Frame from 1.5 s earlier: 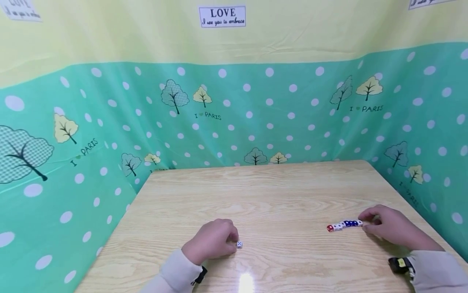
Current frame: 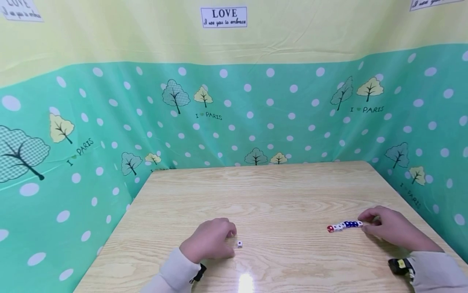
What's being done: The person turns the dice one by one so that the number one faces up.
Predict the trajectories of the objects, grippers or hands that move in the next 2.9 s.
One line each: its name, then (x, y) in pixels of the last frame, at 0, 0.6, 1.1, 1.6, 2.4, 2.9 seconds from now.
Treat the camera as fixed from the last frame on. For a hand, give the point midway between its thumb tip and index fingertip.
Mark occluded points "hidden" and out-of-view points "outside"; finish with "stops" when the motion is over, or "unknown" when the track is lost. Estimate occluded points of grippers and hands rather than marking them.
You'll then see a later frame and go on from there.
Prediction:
small white die: (239, 244) (239, 244) (254, 240) (288, 238) (326, 229) hidden
left hand: (230, 247) (233, 248) (248, 245) (283, 244) (322, 236) unknown

